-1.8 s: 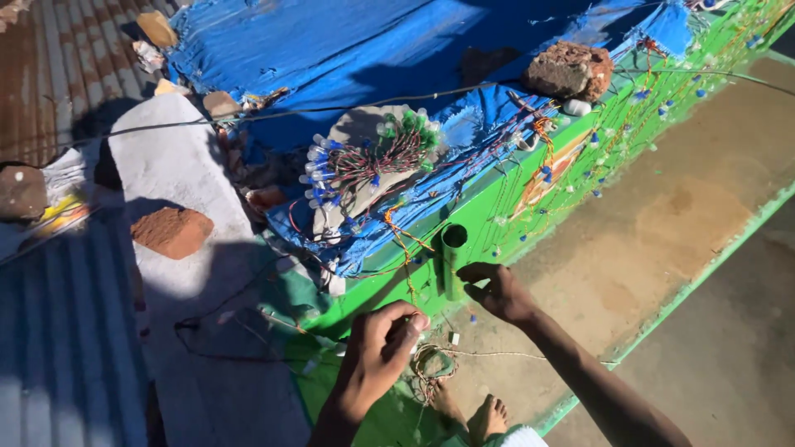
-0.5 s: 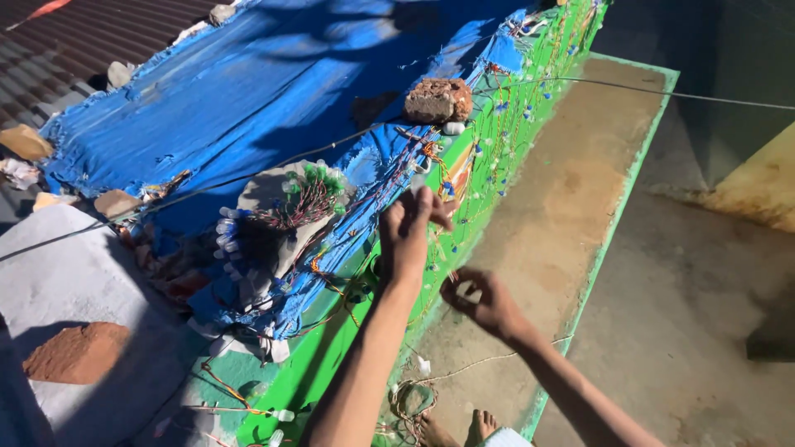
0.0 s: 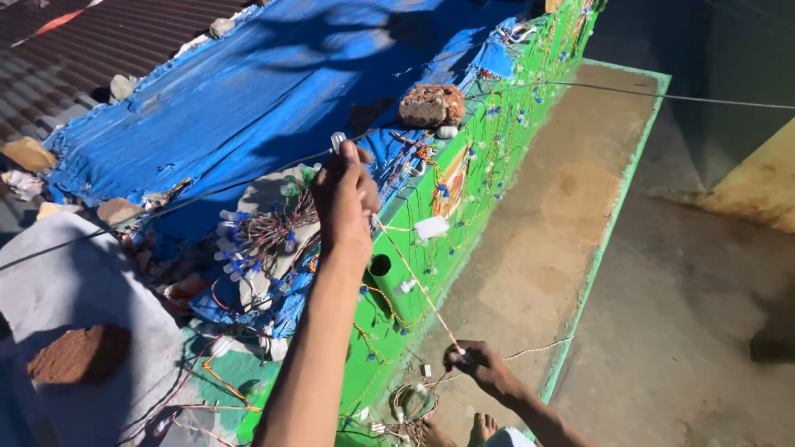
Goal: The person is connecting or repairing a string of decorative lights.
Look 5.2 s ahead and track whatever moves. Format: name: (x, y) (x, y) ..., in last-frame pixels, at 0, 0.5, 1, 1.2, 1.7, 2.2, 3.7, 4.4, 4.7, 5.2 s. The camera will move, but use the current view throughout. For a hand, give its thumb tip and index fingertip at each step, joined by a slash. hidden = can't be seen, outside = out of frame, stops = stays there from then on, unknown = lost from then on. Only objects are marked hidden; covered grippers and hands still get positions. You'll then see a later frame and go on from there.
white-bulb string lights with orange-white wire: (395, 246) (428, 275) (452, 256) (449, 272) (413, 276) (413, 264) (366, 315) (307, 382) (342, 409) (475, 446)
left hand: (352, 145)/(370, 167) (401, 212)/(406, 222) (437, 261)/(445, 242) (443, 262)/(455, 254) (412, 226)/(419, 236) (395, 196)/(404, 211) (345, 268)/(353, 280) (275, 362)/(291, 370) (316, 380)/(326, 382) outside
right hand: (451, 365)/(446, 363) (483, 267)/(485, 268) (470, 233)/(464, 233) (456, 244)/(458, 242) (456, 319)/(446, 317) (412, 390)/(411, 392) (415, 409)/(410, 412) (394, 403)/(395, 407) (392, 390)/(393, 398) (397, 358)/(396, 366)

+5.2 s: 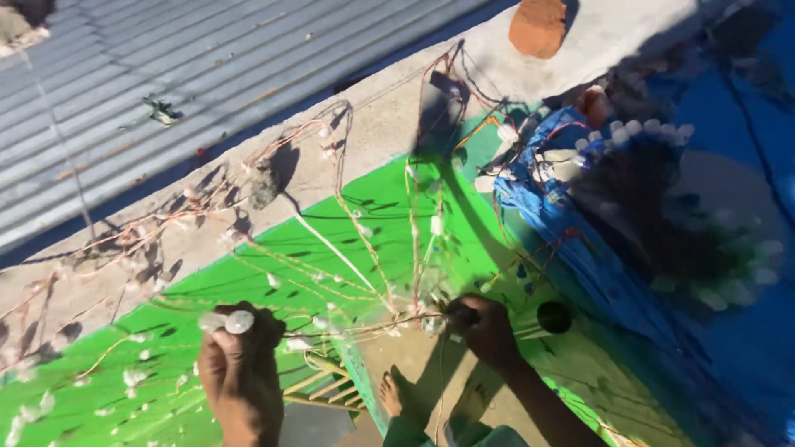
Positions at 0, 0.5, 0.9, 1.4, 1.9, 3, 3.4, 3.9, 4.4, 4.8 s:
white-bulb string lights with orange-white wire: (304, 335) (408, 352) (402, 311) (425, 311) (451, 312) (393, 272) (383, 284) (392, 312) (413, 266) (402, 289)
left hand: (221, 330)/(241, 314) (376, 346)/(392, 338) (379, 301)/(390, 314) (421, 325)/(425, 319) (461, 322)/(453, 318) (380, 281)/(379, 271) (375, 281)/(378, 293) (374, 303)/(376, 318) (339, 314)/(319, 303) (424, 331)/(410, 315)
right hand: (455, 315)/(447, 312) (459, 354)/(451, 342) (427, 307)/(423, 291) (433, 352)/(431, 333) (467, 331)/(462, 329) outside/(523, 428) (486, 429)/(490, 423) (416, 284)/(398, 292) (429, 278)/(426, 286) (417, 305)/(403, 308)

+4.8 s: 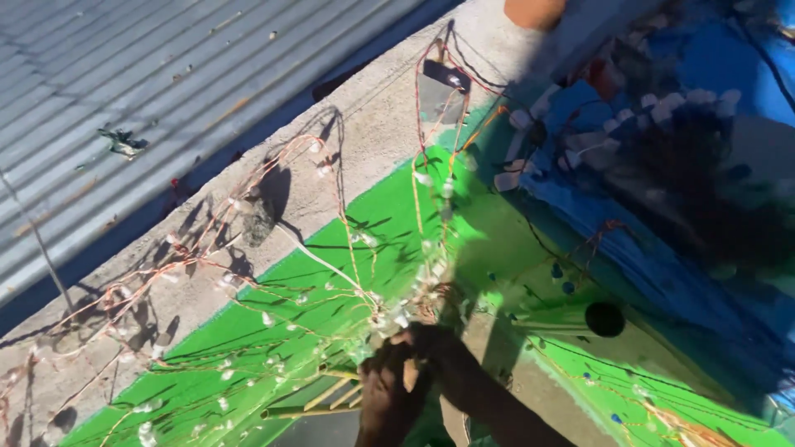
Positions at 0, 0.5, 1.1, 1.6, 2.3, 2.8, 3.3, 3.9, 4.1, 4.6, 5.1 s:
white-bulb string lights with orange-white wire: (397, 320) (382, 336) (373, 333) (392, 312) (393, 334) (409, 374) (410, 356) (376, 296) (371, 281) (390, 285) (367, 289)
left hand: (427, 366)/(410, 349) (381, 398)/(375, 395) (349, 371)/(362, 363) (378, 389)/(387, 377) (373, 436)/(361, 438) (384, 395)/(371, 396) (453, 411)/(442, 401) (352, 291)/(366, 292) (334, 280)/(363, 270) (365, 284)/(376, 289) (359, 295)/(361, 291)
right hand: (416, 337)/(401, 341) (391, 314)/(386, 300) (404, 354)/(404, 368) (433, 263)/(402, 255) (492, 356)/(488, 367) (465, 357)/(466, 356) (402, 306)/(400, 320) (390, 291)/(360, 282) (361, 292)/(378, 307) (396, 288)/(384, 288) (365, 280)/(360, 279)

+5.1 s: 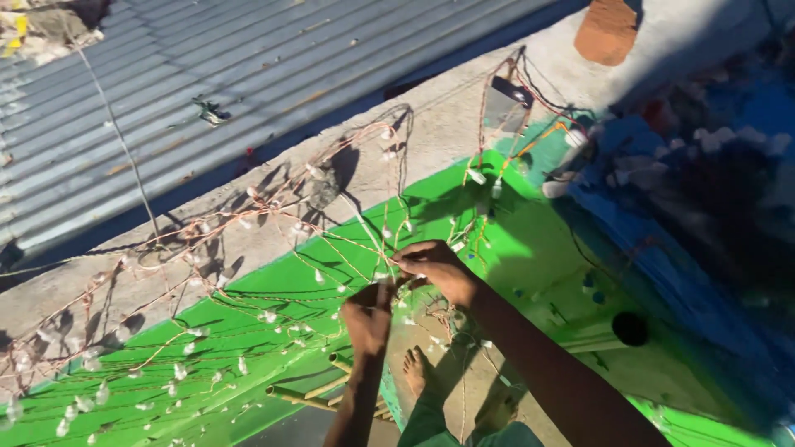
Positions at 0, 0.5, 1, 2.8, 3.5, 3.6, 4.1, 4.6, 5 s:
white-bulb string lights with orange-white wire: (397, 276) (397, 265) (405, 271) (353, 251) (313, 259) (345, 249) (338, 278) (346, 275) (311, 226)
left hand: (388, 280)/(390, 279) (372, 256)/(385, 261) (398, 271)/(400, 260) (287, 212)/(280, 225) (303, 252)/(339, 233) (346, 247)/(360, 243) (266, 232)/(294, 237) (233, 206)/(262, 212) (136, 136)/(182, 128)
right hand: (398, 265)/(393, 266) (418, 265)/(405, 257) (412, 263)/(405, 251) (388, 215)/(400, 165) (254, 195)/(288, 205) (260, 194)/(281, 178) (358, 267)/(349, 251) (441, 256)/(435, 263) (341, 250)/(340, 249)

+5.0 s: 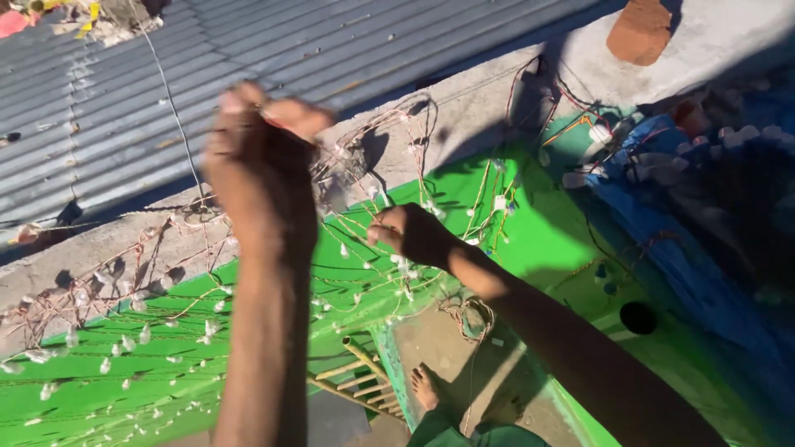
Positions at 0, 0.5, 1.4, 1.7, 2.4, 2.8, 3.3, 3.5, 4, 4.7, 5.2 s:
white-bulb string lights with orange-white wire: (348, 199) (360, 197) (368, 203) (374, 206) (385, 203) (392, 244) (379, 227) (383, 223) (455, 243) (455, 205) (430, 189)
left hand: (230, 101)/(261, 100) (357, 190)/(371, 180) (355, 193)/(363, 180) (375, 226)/(367, 209) (420, 237)/(414, 237) (349, 207)/(377, 199) (291, 237)/(315, 195) (288, 250)/(306, 179) (461, 287)/(453, 246) (400, 274)/(411, 224) (417, 280)/(386, 237)
right hand: (369, 229)/(368, 230) (304, 130)/(302, 152) (375, 183)/(375, 183) (394, 188)/(394, 187) (374, 140)/(363, 144) (398, 240)/(394, 212) (442, 250)/(447, 271) (432, 253)/(439, 273) (565, 222)/(555, 236) (529, 132)/(517, 169) (481, 124)/(463, 156)

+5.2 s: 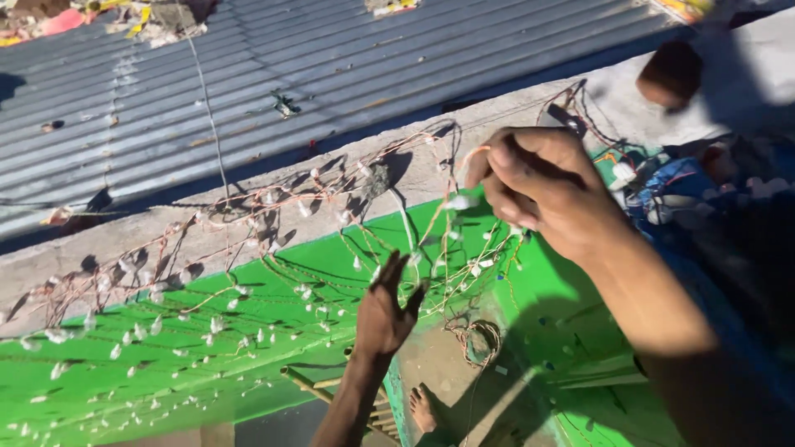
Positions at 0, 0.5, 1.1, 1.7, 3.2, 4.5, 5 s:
white-bulb string lights with orange-white wire: (450, 211) (588, 348) (495, 286) (465, 271) (411, 261) (445, 236) (429, 247)
left hand: (429, 298)/(401, 252) (424, 294)/(425, 293) (486, 300)/(490, 275) (442, 276)/(440, 248) (406, 187)/(420, 212) (444, 213)/(457, 196) (422, 206)/(435, 220)
right hand: (504, 152)/(484, 181) (705, 248)/(626, 269) (514, 270)/(487, 283) (490, 272)/(481, 267) (445, 320)/(435, 322) (432, 196)/(447, 193) (485, 222)/(478, 214)

